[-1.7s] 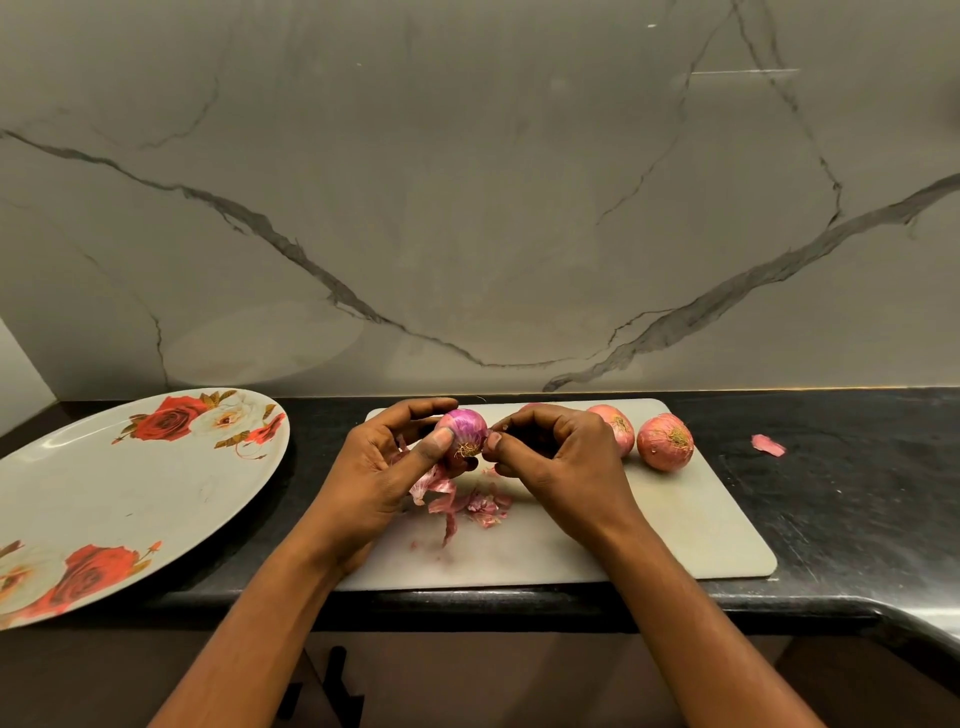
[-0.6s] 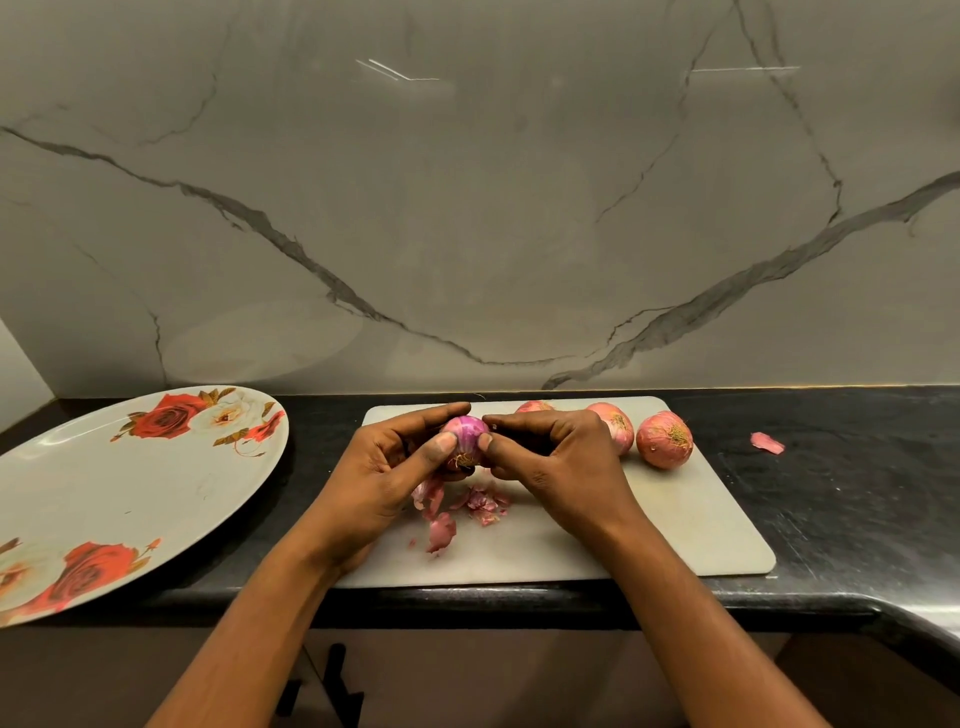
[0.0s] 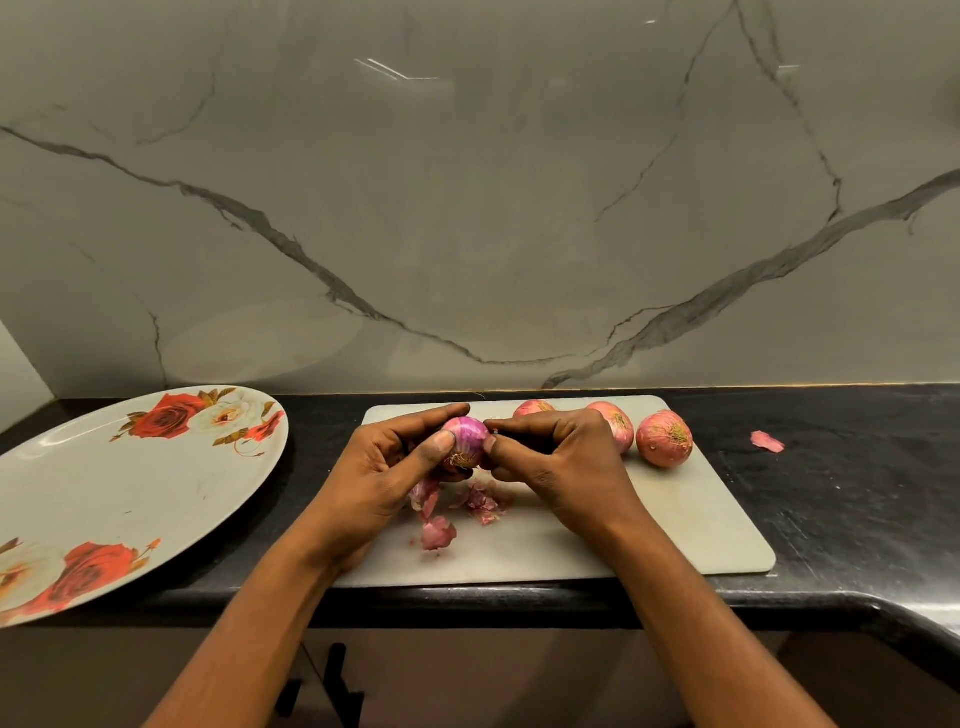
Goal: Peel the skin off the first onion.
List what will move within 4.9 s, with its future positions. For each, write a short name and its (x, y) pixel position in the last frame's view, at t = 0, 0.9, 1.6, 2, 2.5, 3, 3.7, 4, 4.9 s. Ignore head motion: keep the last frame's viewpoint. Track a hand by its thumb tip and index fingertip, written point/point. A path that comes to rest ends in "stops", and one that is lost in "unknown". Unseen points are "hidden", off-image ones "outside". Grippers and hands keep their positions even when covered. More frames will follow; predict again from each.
left hand: (445, 441)/(465, 408) (446, 440)/(464, 407) (442, 436)/(460, 404) (461, 458)/(465, 410) (459, 460)/(457, 403) (462, 467)/(458, 407) (455, 453)/(453, 410) (453, 458)/(451, 418) (457, 470)/(451, 423)
right hand: (484, 439)/(483, 422) (494, 435)/(486, 423) (487, 441)/(481, 416) (492, 434)/(488, 417) (496, 435)/(486, 429) (489, 444)/(485, 448) (476, 447)/(478, 408) (489, 446)/(478, 416) (476, 446)/(476, 420)

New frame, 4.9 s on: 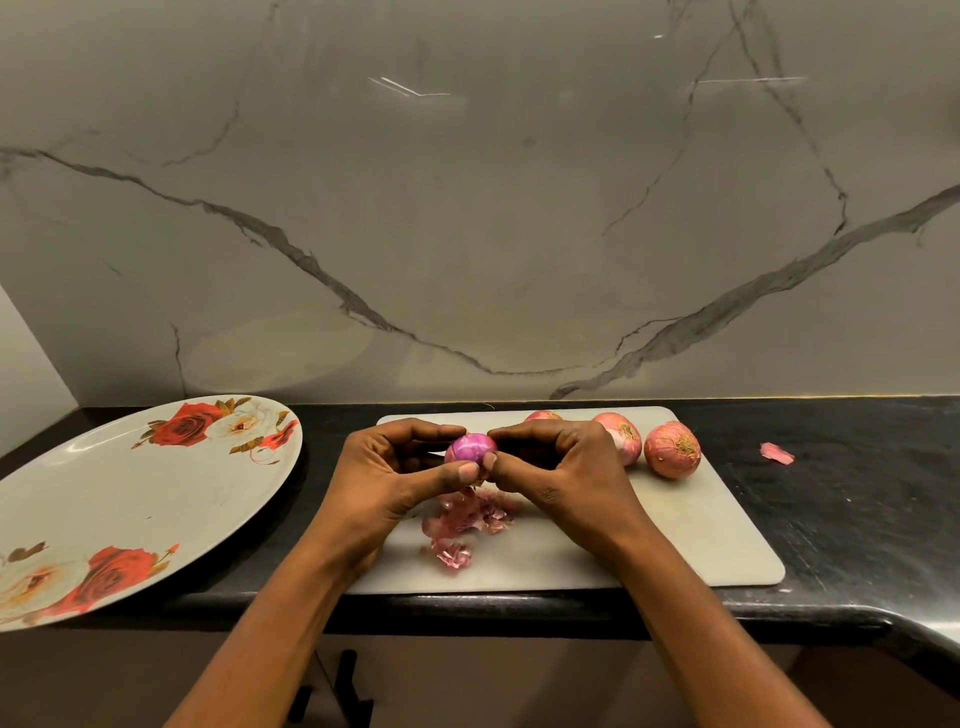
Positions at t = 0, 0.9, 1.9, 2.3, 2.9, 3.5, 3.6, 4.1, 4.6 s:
left hand: (466, 479)/(461, 433) (460, 466)/(458, 427) (462, 461)/(454, 431) (462, 464)/(450, 432) (457, 456)/(453, 416) (465, 470)/(460, 426) stops
right hand: (485, 456)/(485, 430) (507, 456)/(485, 428) (513, 443)/(497, 427) (495, 451)/(492, 443) (498, 453)/(496, 445) (494, 451)/(488, 432) (494, 445)/(485, 438) (500, 452)/(497, 431) (502, 455)/(489, 427)

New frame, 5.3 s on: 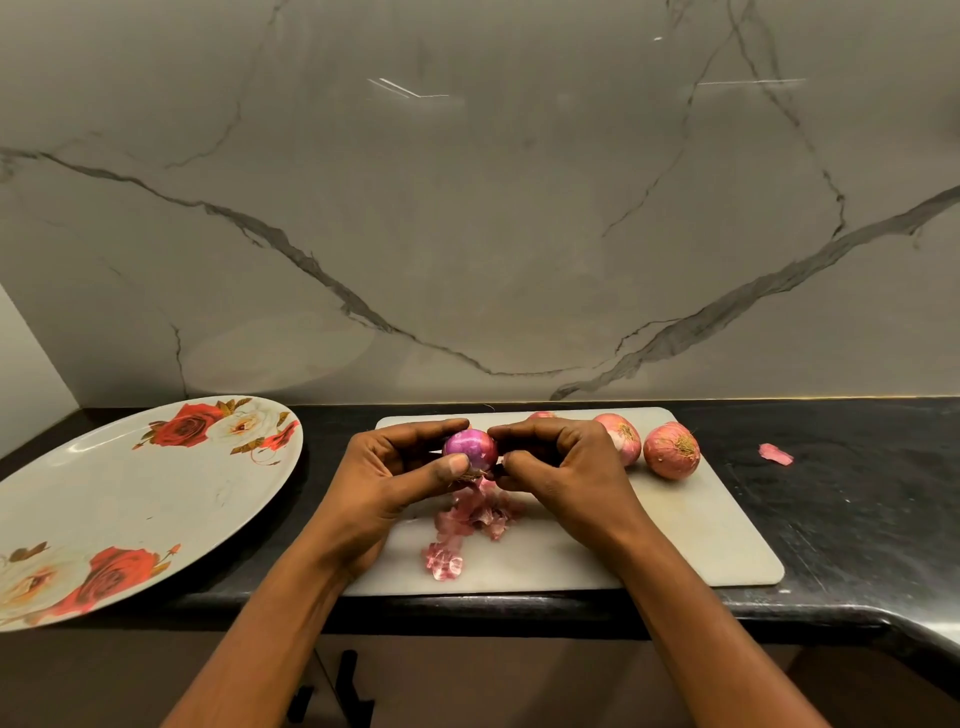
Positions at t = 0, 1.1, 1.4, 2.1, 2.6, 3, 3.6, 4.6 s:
right hand: (505, 456)/(490, 432) (502, 444)/(496, 442) (509, 461)/(502, 447) (512, 454)/(487, 434) (510, 456)/(488, 438) (503, 457)/(490, 438) (509, 455)/(489, 437) (486, 461)/(484, 437)

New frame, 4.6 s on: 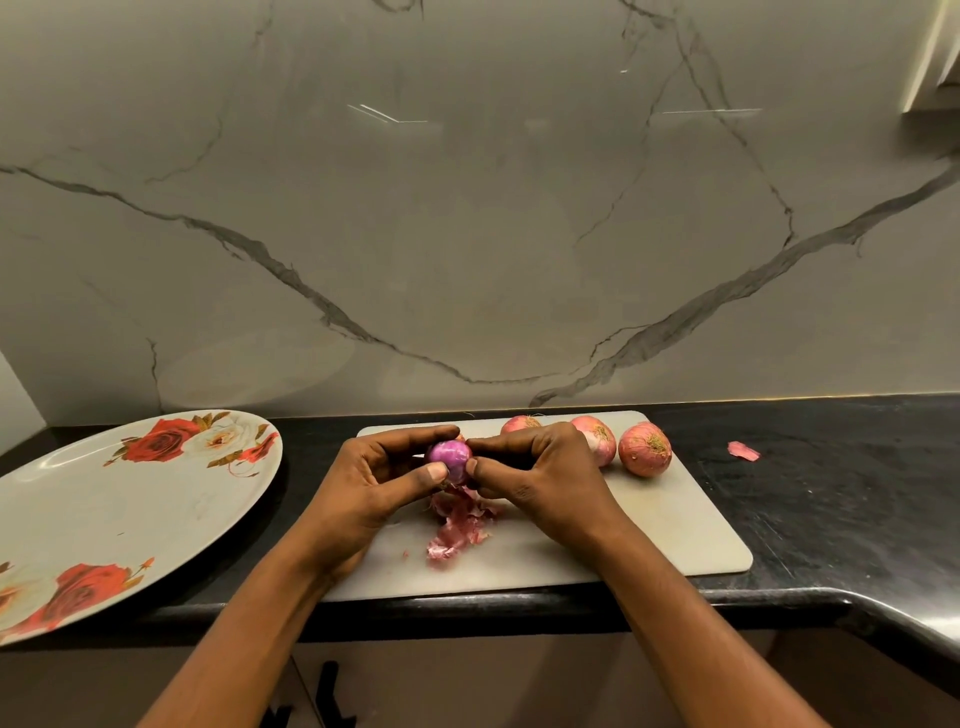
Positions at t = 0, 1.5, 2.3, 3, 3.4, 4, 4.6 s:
right hand: (465, 461)/(463, 439) (470, 452)/(467, 439) (476, 463)/(466, 437) (470, 453)/(467, 445) (480, 455)/(468, 445) (488, 463)/(465, 444) (500, 458)/(479, 448)

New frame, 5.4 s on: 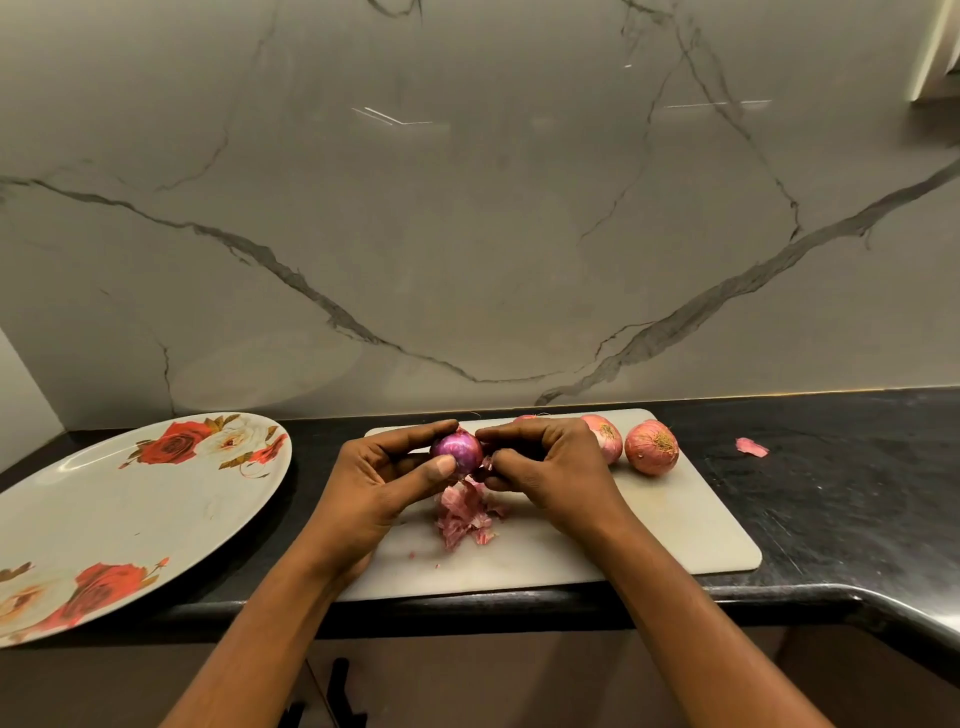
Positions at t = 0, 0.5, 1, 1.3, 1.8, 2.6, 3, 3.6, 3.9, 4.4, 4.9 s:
left hand: (447, 471)/(450, 425) (441, 463)/(447, 432) (448, 471)/(425, 454) (449, 477)/(425, 449) (449, 471)/(424, 451) (451, 471)/(429, 401) (457, 482)/(442, 409) (455, 482)/(444, 420) (446, 461)/(436, 405) (441, 460)/(444, 418) (443, 457)/(454, 420)
right hand: (500, 455)/(478, 436) (502, 434)/(490, 456) (509, 438)/(488, 452) (481, 451)/(473, 440) (486, 449)/(474, 444) (476, 453)/(476, 440) (476, 452)/(475, 443) (488, 443)/(483, 450) (484, 442)/(481, 442) (492, 439)/(483, 438) (468, 455)/(465, 418)

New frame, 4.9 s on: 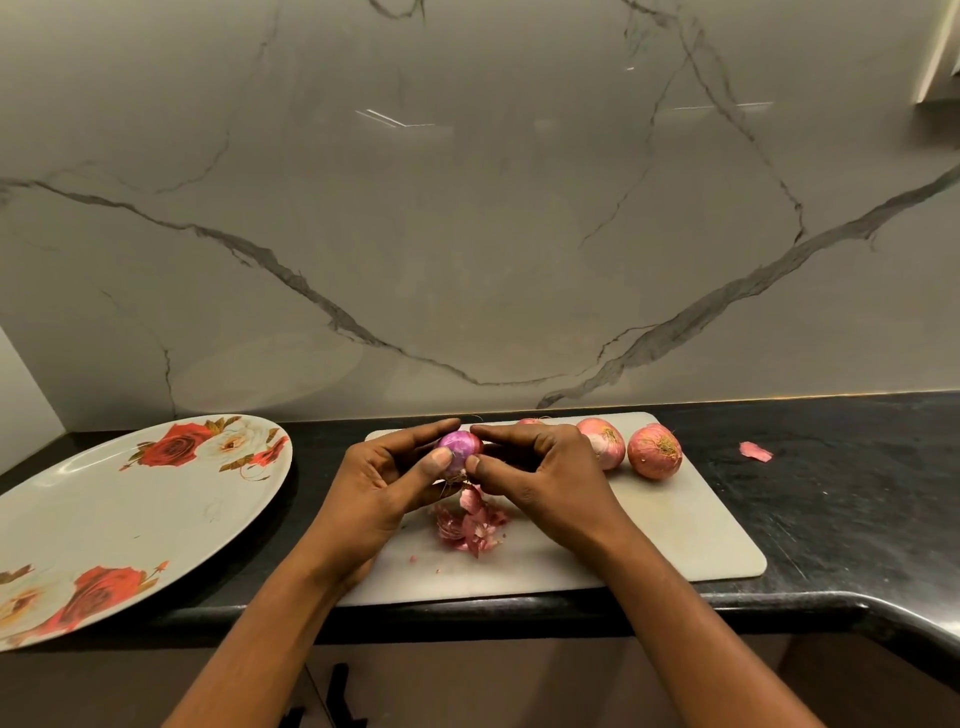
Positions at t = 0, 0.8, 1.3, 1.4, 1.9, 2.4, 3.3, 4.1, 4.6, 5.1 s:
right hand: (470, 458)/(467, 422) (469, 467)/(466, 433) (487, 458)/(471, 428) (486, 453)/(469, 429) (492, 452)/(476, 422) (476, 459)/(477, 456) (480, 450)/(480, 424) (478, 452)/(474, 436) (492, 458)/(475, 434) (474, 458)/(474, 437)

